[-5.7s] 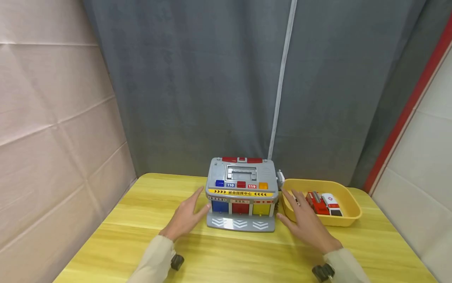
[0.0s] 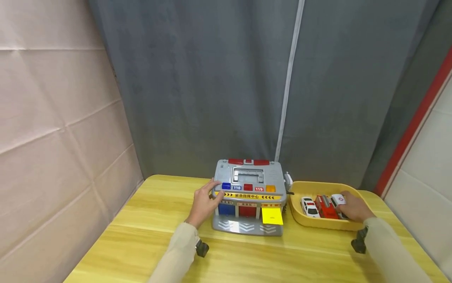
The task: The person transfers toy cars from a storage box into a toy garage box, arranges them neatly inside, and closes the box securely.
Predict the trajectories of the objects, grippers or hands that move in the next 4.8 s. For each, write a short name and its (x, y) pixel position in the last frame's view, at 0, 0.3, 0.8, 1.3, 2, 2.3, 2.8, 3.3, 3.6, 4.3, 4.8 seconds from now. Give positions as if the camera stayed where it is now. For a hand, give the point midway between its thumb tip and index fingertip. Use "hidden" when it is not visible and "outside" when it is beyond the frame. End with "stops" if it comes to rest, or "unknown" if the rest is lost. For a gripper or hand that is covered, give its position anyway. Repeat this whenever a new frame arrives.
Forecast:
white toy ambulance: (339, 202) (341, 201) (347, 201) (344, 200) (330, 201) (326, 205) (319, 209) (309, 216) (301, 221) (291, 229) (287, 232)
right hand: (342, 203) (344, 199) (344, 192) (341, 190) (335, 200) (331, 205) (321, 214) (311, 223) (304, 228) (293, 237) (288, 237)

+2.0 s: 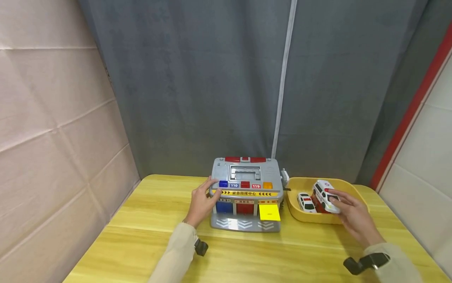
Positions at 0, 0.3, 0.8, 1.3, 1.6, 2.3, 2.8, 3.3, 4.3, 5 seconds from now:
white toy ambulance: (326, 196) (323, 200) (316, 205) (306, 212) (298, 216) (288, 225) (284, 228) (274, 232) (269, 226) (266, 224)
right hand: (331, 195) (327, 200) (318, 209) (308, 218) (301, 224) (290, 232) (285, 233) (274, 233) (270, 227) (268, 229)

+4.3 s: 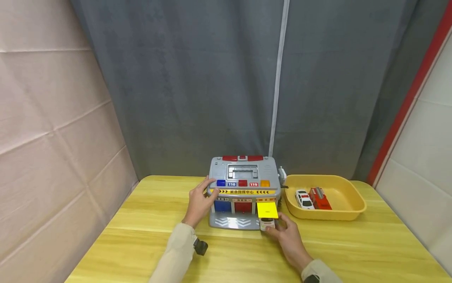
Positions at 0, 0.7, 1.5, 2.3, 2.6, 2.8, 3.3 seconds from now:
right hand: (268, 225) (267, 226) (267, 229) (270, 228) (278, 217) (281, 209) unknown

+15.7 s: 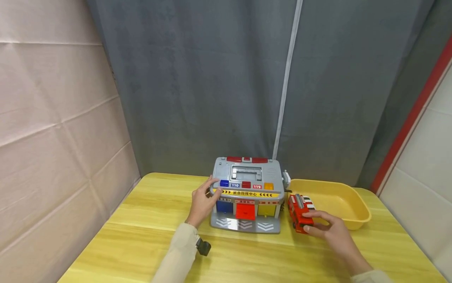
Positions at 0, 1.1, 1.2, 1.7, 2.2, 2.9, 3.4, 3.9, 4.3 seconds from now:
red toy fire truck: (300, 213) (257, 233) (255, 233) (250, 232) (247, 231) (245, 230) (246, 227) stops
right hand: (304, 224) (260, 243) (257, 241) (251, 239) (248, 236) (246, 232) (252, 232) (248, 233) (243, 237)

